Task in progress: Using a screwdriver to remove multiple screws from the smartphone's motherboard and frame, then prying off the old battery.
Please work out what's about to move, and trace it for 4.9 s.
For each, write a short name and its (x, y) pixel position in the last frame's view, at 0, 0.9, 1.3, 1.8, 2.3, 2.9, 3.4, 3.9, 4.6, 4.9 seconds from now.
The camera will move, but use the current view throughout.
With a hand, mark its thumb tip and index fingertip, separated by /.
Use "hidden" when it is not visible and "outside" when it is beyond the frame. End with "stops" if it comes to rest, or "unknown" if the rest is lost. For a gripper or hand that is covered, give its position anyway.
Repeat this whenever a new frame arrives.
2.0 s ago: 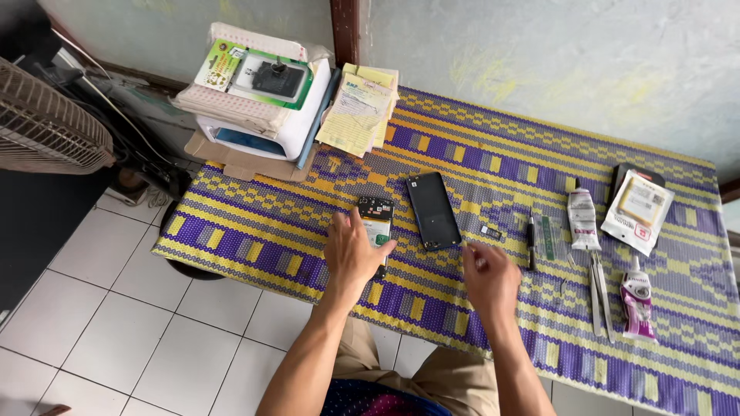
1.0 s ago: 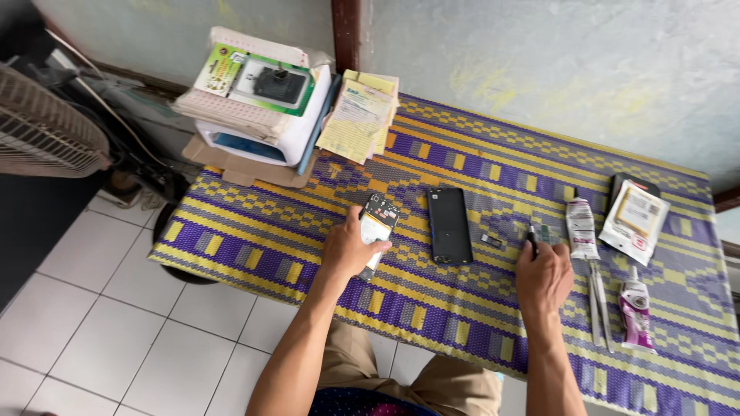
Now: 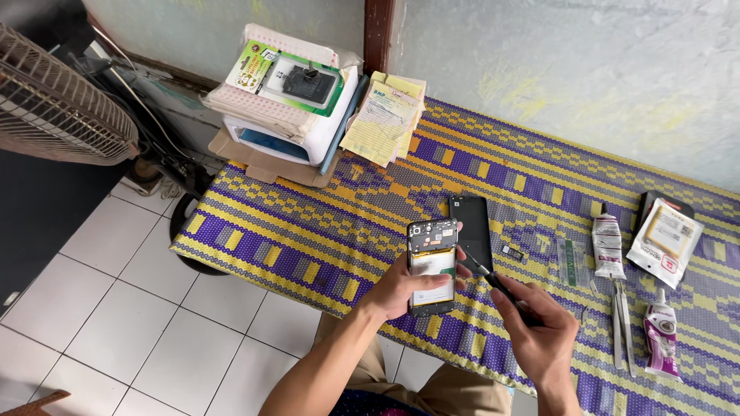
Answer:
opened smartphone with exposed battery: (431, 267) (442, 258) (442, 263) (443, 257) (446, 253) (449, 256) (452, 255) (453, 254) (427, 253) (434, 256)
black precision screwdriver: (499, 287) (501, 274) (503, 264) (505, 252) (506, 249) (508, 254) (496, 256) (498, 254) (505, 239) (505, 247)
left hand: (449, 286)/(462, 263) (459, 277)/(470, 264) (460, 272)/(471, 264) (461, 266)/(469, 255) (463, 265)/(471, 252) (467, 271)/(474, 256) (471, 274)/(478, 261) (472, 274)/(476, 265) (446, 260)/(455, 240) (453, 251)/(458, 240)
right hand: (497, 302)/(502, 284) (492, 284)/(491, 269) (496, 272)/(486, 262) (501, 262)/(490, 249) (506, 249)/(496, 254) (498, 264)/(487, 250) (495, 269)/(478, 247) (489, 267)/(477, 252) (493, 241)/(483, 237) (510, 267)/(498, 239)

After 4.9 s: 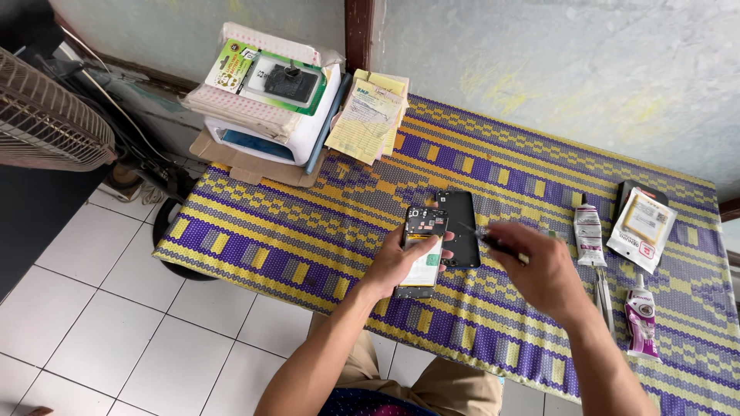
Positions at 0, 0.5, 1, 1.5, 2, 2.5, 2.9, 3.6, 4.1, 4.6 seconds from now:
opened smartphone with exposed battery: (422, 252) (434, 254) (436, 245) (440, 246) (446, 248) (447, 247) (447, 246) (450, 246) (426, 247) (416, 254)
black precision screwdriver: (491, 240) (468, 265) (472, 264) (478, 260) (488, 258) (487, 255) (484, 252) (475, 255) (507, 230) (491, 225)
left hand: (440, 246)/(445, 235) (453, 236)/(458, 240) (446, 239)/(451, 216) (456, 238)/(461, 225) (464, 240)/(469, 241) (462, 242)/(467, 236) (464, 238)/(467, 224) (458, 249)/(471, 234) (437, 235)/(439, 208) (427, 240)/(430, 212)
right hand: (497, 260)/(485, 232) (467, 272)/(458, 256) (469, 273)/(463, 257) (472, 267)/(462, 258) (481, 266)/(469, 249) (481, 266)/(472, 247) (479, 257)/(468, 249) (467, 267)/(451, 240) (500, 240)/(488, 220) (480, 229)/(473, 221)

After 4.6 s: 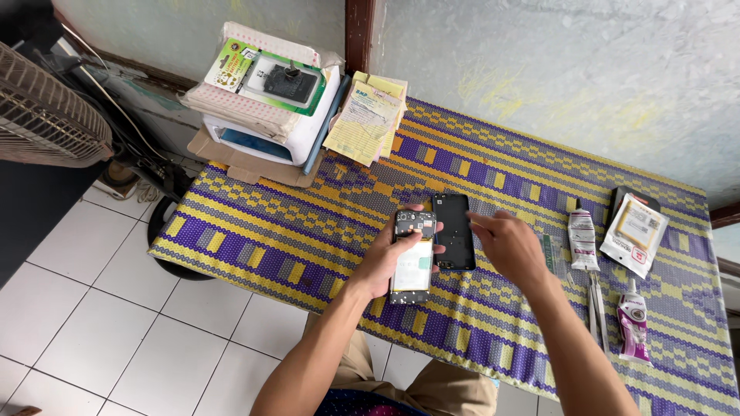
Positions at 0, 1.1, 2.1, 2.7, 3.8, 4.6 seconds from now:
opened smartphone with exposed battery: (412, 257) (428, 262) (436, 263) (434, 264) (428, 262) (413, 267)
black precision screwdriver: (486, 229) (464, 258) (485, 245) (482, 248) (477, 244) (486, 237)
left hand: (423, 242)/(426, 215) (453, 272)/(448, 217) (452, 241)/(465, 228) (453, 242)/(465, 226) (451, 239)/(460, 222) (438, 254)/(440, 230)
right hand: (475, 233)/(468, 225) (455, 267)/(454, 249) (487, 253)/(476, 245) (479, 259)/(466, 242) (470, 258)/(452, 235) (484, 250)/(472, 215)

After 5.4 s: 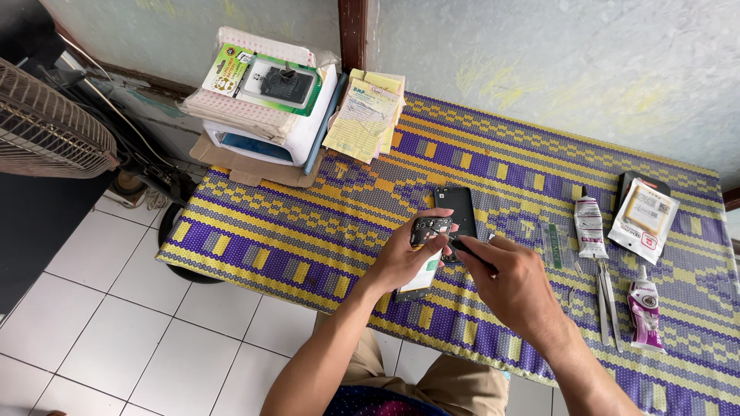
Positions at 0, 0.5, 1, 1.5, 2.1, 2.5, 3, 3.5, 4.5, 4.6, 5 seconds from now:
opened smartphone with exposed battery: (423, 259) (426, 258) (430, 260) (432, 259) (436, 258) (438, 260) (437, 261) (419, 257) (428, 259) (428, 258) (433, 249)
black precision screwdriver: (472, 254) (466, 246) (473, 247) (476, 244) (480, 241) (473, 243) (475, 242) (493, 215) (473, 249) (474, 249) (480, 245)
left hand: (448, 244)/(451, 219) (451, 248)/(455, 220) (451, 244)/(461, 219) (452, 242)/(462, 220) (455, 242)/(464, 221) (460, 245)/(469, 224) (458, 246)/(466, 225) (433, 233)/(438, 212) (452, 239)/(457, 213) (452, 239)/(456, 212) (465, 248)/(461, 212)
right hand: (469, 261)/(460, 246) (468, 259)/(464, 255) (469, 256)/(461, 243) (472, 256)/(464, 243) (477, 252)/(459, 243) (477, 256)/(454, 231) (472, 257)/(454, 240) (477, 219)/(470, 217) (473, 261)/(464, 244) (473, 260)/(466, 244) (480, 258)/(472, 247)

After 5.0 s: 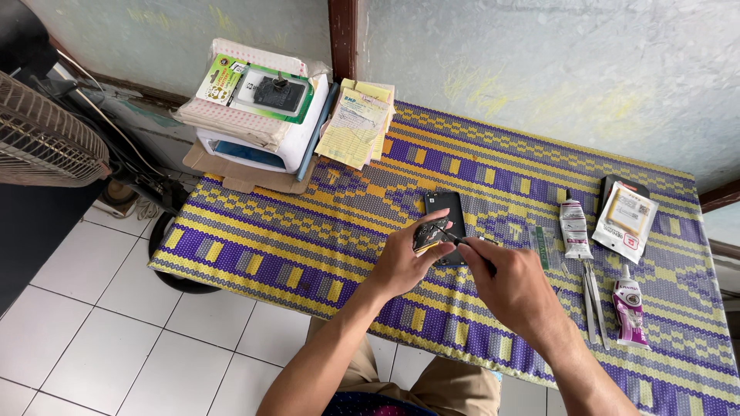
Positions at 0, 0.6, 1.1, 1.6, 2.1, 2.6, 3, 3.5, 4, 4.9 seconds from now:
opened smartphone with exposed battery: (423, 252) (425, 257) (425, 259) (425, 260) (423, 261) (423, 262) (406, 258) (408, 259) (418, 263) (426, 262)
black precision screwdriver: (468, 247) (475, 248) (480, 245) (474, 242) (469, 245) (469, 241) (487, 216) (482, 216) (469, 250) (478, 246)
left hand: (453, 250)/(449, 216) (449, 241)/(455, 220) (446, 241)/(455, 220) (443, 244)/(452, 221) (446, 247)/(453, 225) (447, 249)/(452, 229) (426, 237)/(431, 214) (429, 248)/(430, 213) (441, 261)/(443, 215) (448, 257)/(456, 221)
right hand: (468, 259)/(460, 249) (473, 258)/(461, 240) (472, 254)/(461, 239) (470, 257)/(460, 235) (466, 255)/(449, 235) (460, 252)/(446, 233) (478, 221)/(470, 217) (486, 232)/(469, 201) (466, 261)/(460, 244) (478, 256)/(466, 256)

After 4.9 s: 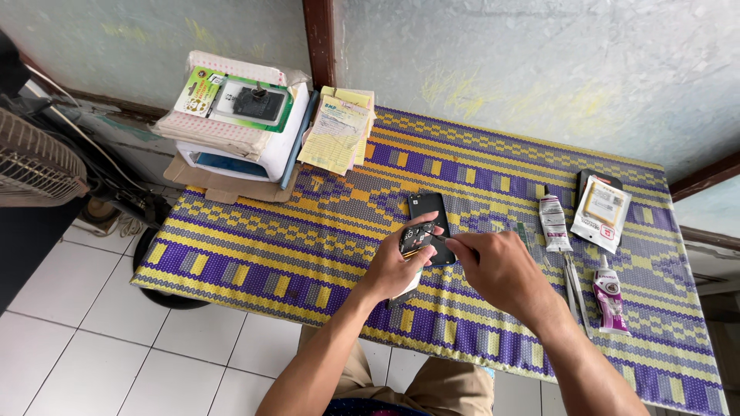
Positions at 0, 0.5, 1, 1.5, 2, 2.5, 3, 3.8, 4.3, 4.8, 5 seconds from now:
opened smartphone with exposed battery: (409, 262) (411, 259) (412, 261) (412, 258) (412, 260) (413, 262) (396, 253) (398, 268) (404, 270) (409, 266) (409, 266)
black precision screwdriver: (458, 244) (465, 246) (462, 239) (460, 236) (459, 243) (461, 245) (478, 218) (466, 244) (474, 251) (466, 249) (466, 249)
left hand: (431, 256)/(436, 220) (431, 253)/(436, 216) (434, 252)/(438, 215) (433, 251)/(437, 214) (435, 250)/(440, 216) (438, 253)/(442, 219) (415, 242)/(415, 206) (413, 257)/(417, 215) (422, 264)/(427, 217) (431, 270)/(434, 220) (432, 272)/(436, 221)
right hand: (459, 254)/(447, 254) (456, 250)/(444, 240) (462, 243)/(454, 238) (459, 242)/(451, 239) (449, 254)/(434, 236) (454, 259)/(439, 233) (464, 228)/(452, 215) (456, 255)/(450, 237) (463, 260)/(460, 245) (470, 259)/(454, 242) (465, 255)/(453, 241)

